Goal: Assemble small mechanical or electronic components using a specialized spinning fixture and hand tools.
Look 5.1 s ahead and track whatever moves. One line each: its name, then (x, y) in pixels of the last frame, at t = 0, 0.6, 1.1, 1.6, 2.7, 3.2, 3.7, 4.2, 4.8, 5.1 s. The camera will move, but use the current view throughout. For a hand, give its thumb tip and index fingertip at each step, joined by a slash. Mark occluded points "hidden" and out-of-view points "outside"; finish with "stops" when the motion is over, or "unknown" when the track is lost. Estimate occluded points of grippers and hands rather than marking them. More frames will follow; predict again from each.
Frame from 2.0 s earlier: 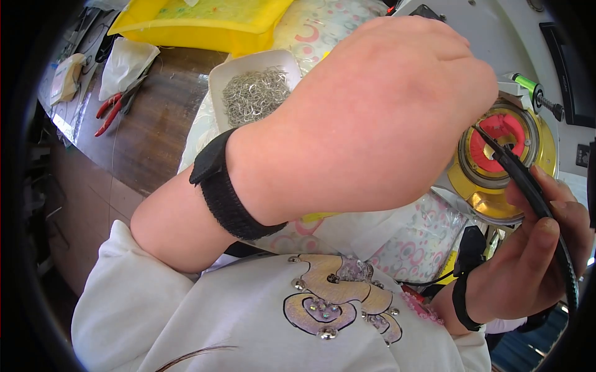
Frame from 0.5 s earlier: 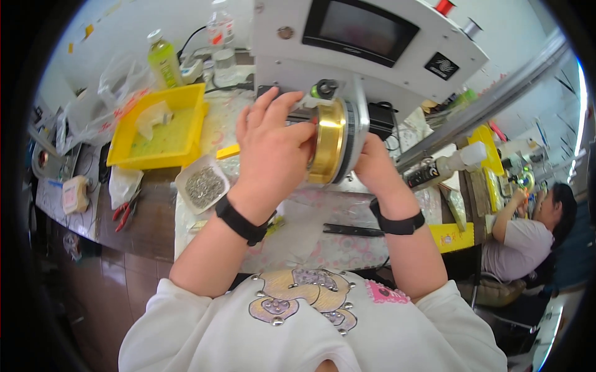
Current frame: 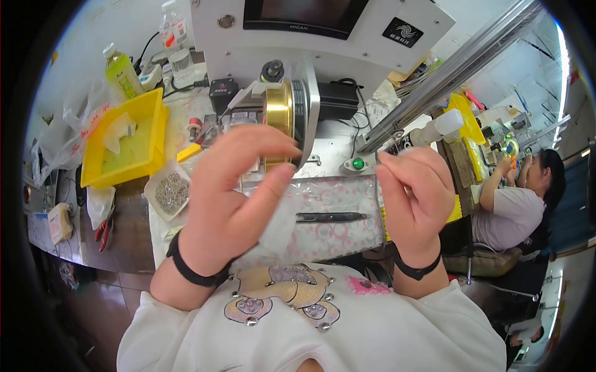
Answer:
thread-wrapped fishing hook with line: (299, 152) (308, 195) (264, 224) (346, 231) (434, 229) hidden hidden hidden hidden hidden
left hand: (278, 168)/(285, 148) (298, 203)/(303, 197) (270, 219)/(276, 211) (320, 238)/(341, 238) (362, 252)/(387, 225) (362, 248)/(383, 225) (368, 245)/(389, 223) (135, 198)/(135, 194) (149, 216)/(146, 207) (156, 210)/(152, 204)
right hand: (373, 170)/(383, 158) (357, 193)/(376, 159) (405, 126)/(418, 127) (496, 189)/(500, 179) (431, 234)/(431, 234) (425, 227)/(426, 226) (428, 246)/(439, 230) (337, 250)/(329, 233) (197, 184)/(197, 181) (204, 186)/(200, 181)

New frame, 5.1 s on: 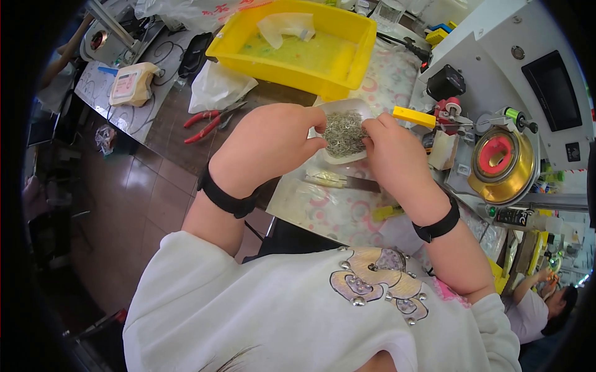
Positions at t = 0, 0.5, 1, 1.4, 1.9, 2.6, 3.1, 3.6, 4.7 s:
small silver fishing hook: hidden hidden (362, 124) (365, 124) (370, 117) (366, 111) (385, 120) (433, 164) (465, 188)
left hand: (318, 141)/(313, 130) (325, 143)/(323, 132) (351, 125)/(349, 117) (356, 122)/(355, 119) (360, 117)/(355, 112) (357, 109)/(355, 107) (364, 114)/(361, 109) (424, 156)/(425, 168) (449, 187)/(465, 185)
right hand: (375, 147)/(374, 140) (374, 143)/(372, 138) (370, 129)/(373, 124) (372, 125)/(372, 121) (376, 117)/(375, 113) (379, 117)/(379, 112) (398, 125)/(398, 117) (440, 168)/(451, 164) (470, 186)/(472, 174)

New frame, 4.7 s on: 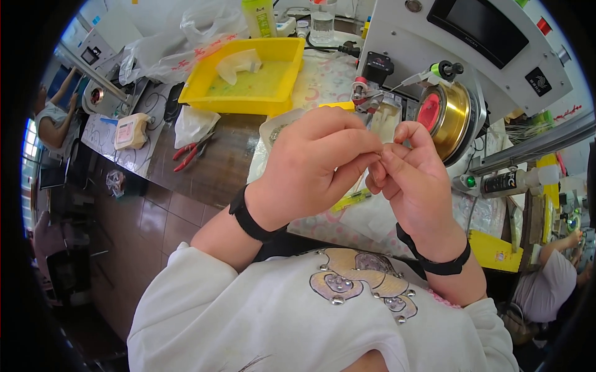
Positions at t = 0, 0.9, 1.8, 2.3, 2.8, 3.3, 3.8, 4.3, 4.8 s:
small silver fishing hook: (382, 153) (389, 95) (393, 93) (390, 95) (392, 97) (397, 95) hidden hidden hidden
yellow-handled hook clamp: (337, 106) (337, 106) (337, 106) (337, 106) (354, 111) (361, 104) (356, 109) (354, 120) (354, 120)
left hand: (363, 155)/(373, 147) (372, 87)/(377, 83) (374, 95)/(383, 91) (351, 52)/(362, 60) (358, 56)/(386, 91) (359, 53)/(387, 87) (344, 64)/(367, 90) (347, 14)/(362, 17) unknown
right hand: (387, 148)/(394, 139) (396, 99)/(390, 103) (390, 95)/(390, 101) (387, 96)/(389, 101) (394, 98)/(392, 104) (401, 96)/(395, 105) (561, 159)/(569, 158) unknown

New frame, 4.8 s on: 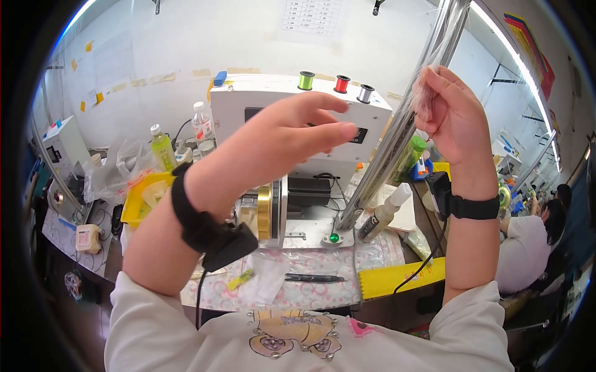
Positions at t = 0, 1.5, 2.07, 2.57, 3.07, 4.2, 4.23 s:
clear fishing line strand: hidden hidden hidden (290, 293) (294, 249) (263, 213) (261, 211)
bundle of clear fishing lines: (428, 70) (418, 97) (418, 97) hidden hidden hidden hidden
left hand: (350, 127)/(346, 116) outside outside (279, 294)/(275, 292) (268, 248)/(271, 250) (255, 216)/(254, 215) (252, 215)/(250, 214)
right hand: (431, 70)/(426, 81) (368, 263)/(389, 248) (376, 288)/(371, 292) (296, 300)/(292, 269) (315, 244)/(314, 243) (291, 216)/(289, 214) (295, 216)/(292, 213)

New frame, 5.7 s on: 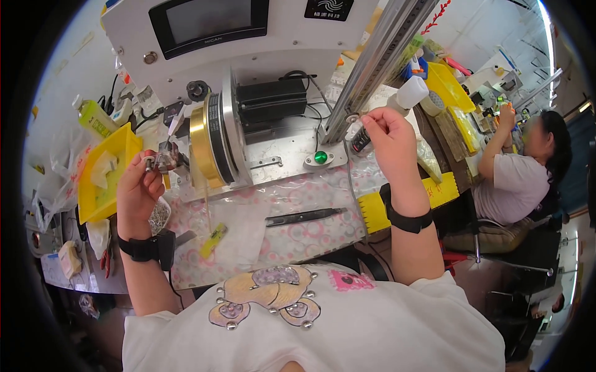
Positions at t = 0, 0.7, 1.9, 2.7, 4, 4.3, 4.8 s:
clear fishing line strand: (355, 117) (350, 130) hidden hidden hidden hidden hidden
brass winding wheel with green spool: (206, 146) (206, 146) (206, 146) (236, 145) (218, 142) stops
yellow-handled hook clamp: (156, 165) (154, 165) (167, 181) stops
left hand: (142, 158)/(149, 154) (142, 157)/(149, 152) (174, 137)/(174, 135) (168, 141)/(173, 143) (174, 129)/(182, 135) (179, 143)/(188, 148) (168, 210)/(164, 207)
right hand: (363, 121)/(365, 124) (358, 134)/(360, 137) (191, 120)/(190, 83) (189, 98)/(189, 81) (194, 152)/(192, 159) (193, 138)/(192, 141) (214, 233)/(199, 222)

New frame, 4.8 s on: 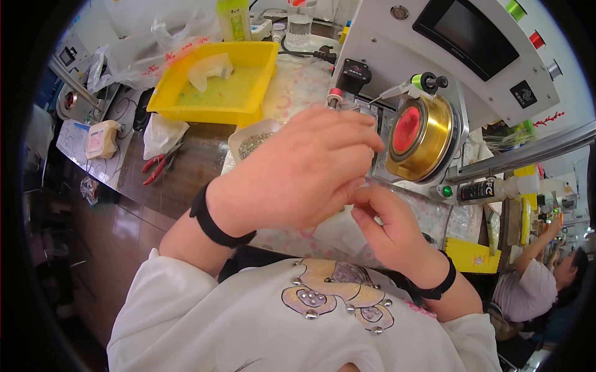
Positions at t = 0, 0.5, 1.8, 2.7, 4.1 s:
thin wooden glue stick: hidden hidden (375, 152) (346, 192) (346, 192)
left hand: (348, 167)/(353, 162) (342, 183)/(354, 177) (338, 180)/(345, 179) (341, 171)/(344, 169) (310, 68)/(311, 76)
right hand: (356, 211)/(347, 193) (346, 201)/(342, 192) (384, 220)/(378, 198) (437, 221)/(453, 196) (404, 255)/(420, 230)

